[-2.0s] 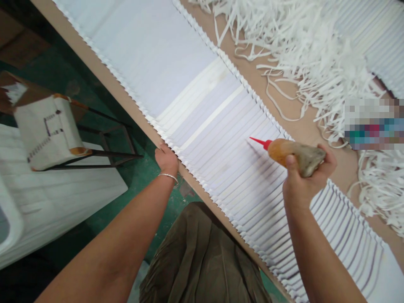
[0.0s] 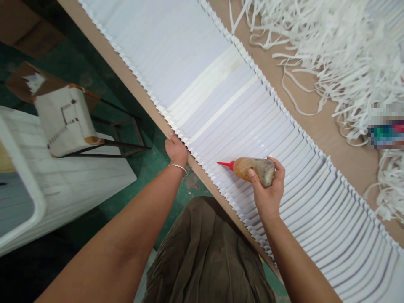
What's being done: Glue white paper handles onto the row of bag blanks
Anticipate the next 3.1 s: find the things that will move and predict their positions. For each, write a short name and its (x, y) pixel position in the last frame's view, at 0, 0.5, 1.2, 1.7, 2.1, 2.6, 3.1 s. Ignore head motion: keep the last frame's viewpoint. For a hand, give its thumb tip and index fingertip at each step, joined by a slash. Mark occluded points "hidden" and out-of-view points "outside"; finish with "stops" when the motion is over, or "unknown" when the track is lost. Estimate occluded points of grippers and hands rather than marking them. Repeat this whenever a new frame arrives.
glue bottle with red nozzle: (250, 169) (275, 147) (308, 118) (278, 143) (255, 159) (268, 156) (315, 110)

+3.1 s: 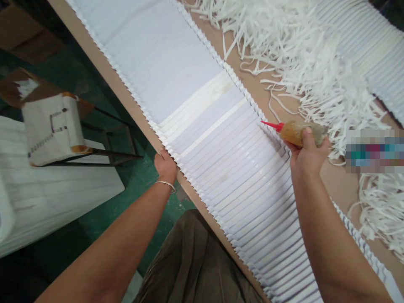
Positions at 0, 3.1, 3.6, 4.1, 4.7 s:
glue bottle with red nozzle: (299, 133) (279, 132) (250, 154) (226, 170) (249, 200)
left hand: (162, 150)/(168, 156) (162, 150)/(169, 157) (162, 149)/(170, 155) (163, 149)/(170, 154) (164, 178)/(158, 163)
right hand: (306, 130)/(319, 131) (283, 128)/(297, 125) (252, 154)/(269, 145) (225, 173)/(242, 160) (273, 206)/(262, 194)

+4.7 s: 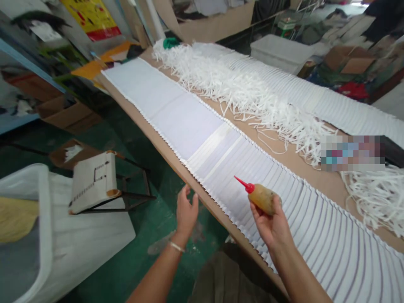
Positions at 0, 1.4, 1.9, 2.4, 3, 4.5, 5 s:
glue bottle with red nozzle: (261, 197) hidden (243, 149) stops
right hand: (276, 194)/(268, 192) outside outside outside outside outside outside

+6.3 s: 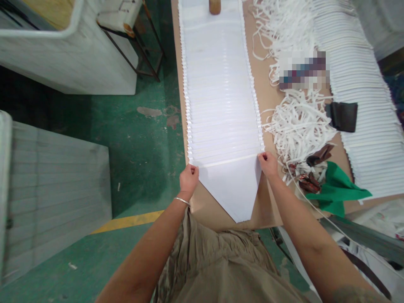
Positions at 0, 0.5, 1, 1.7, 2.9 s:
left hand: (197, 169)/(197, 171) (197, 168)/(196, 172) (193, 171)/(192, 170) (211, 183)/(213, 171) (89, 200)/(102, 189)
right hand: (260, 154)/(260, 158) (260, 154)/(260, 158) (264, 156)/(264, 157) (253, 162)/(253, 155) unknown

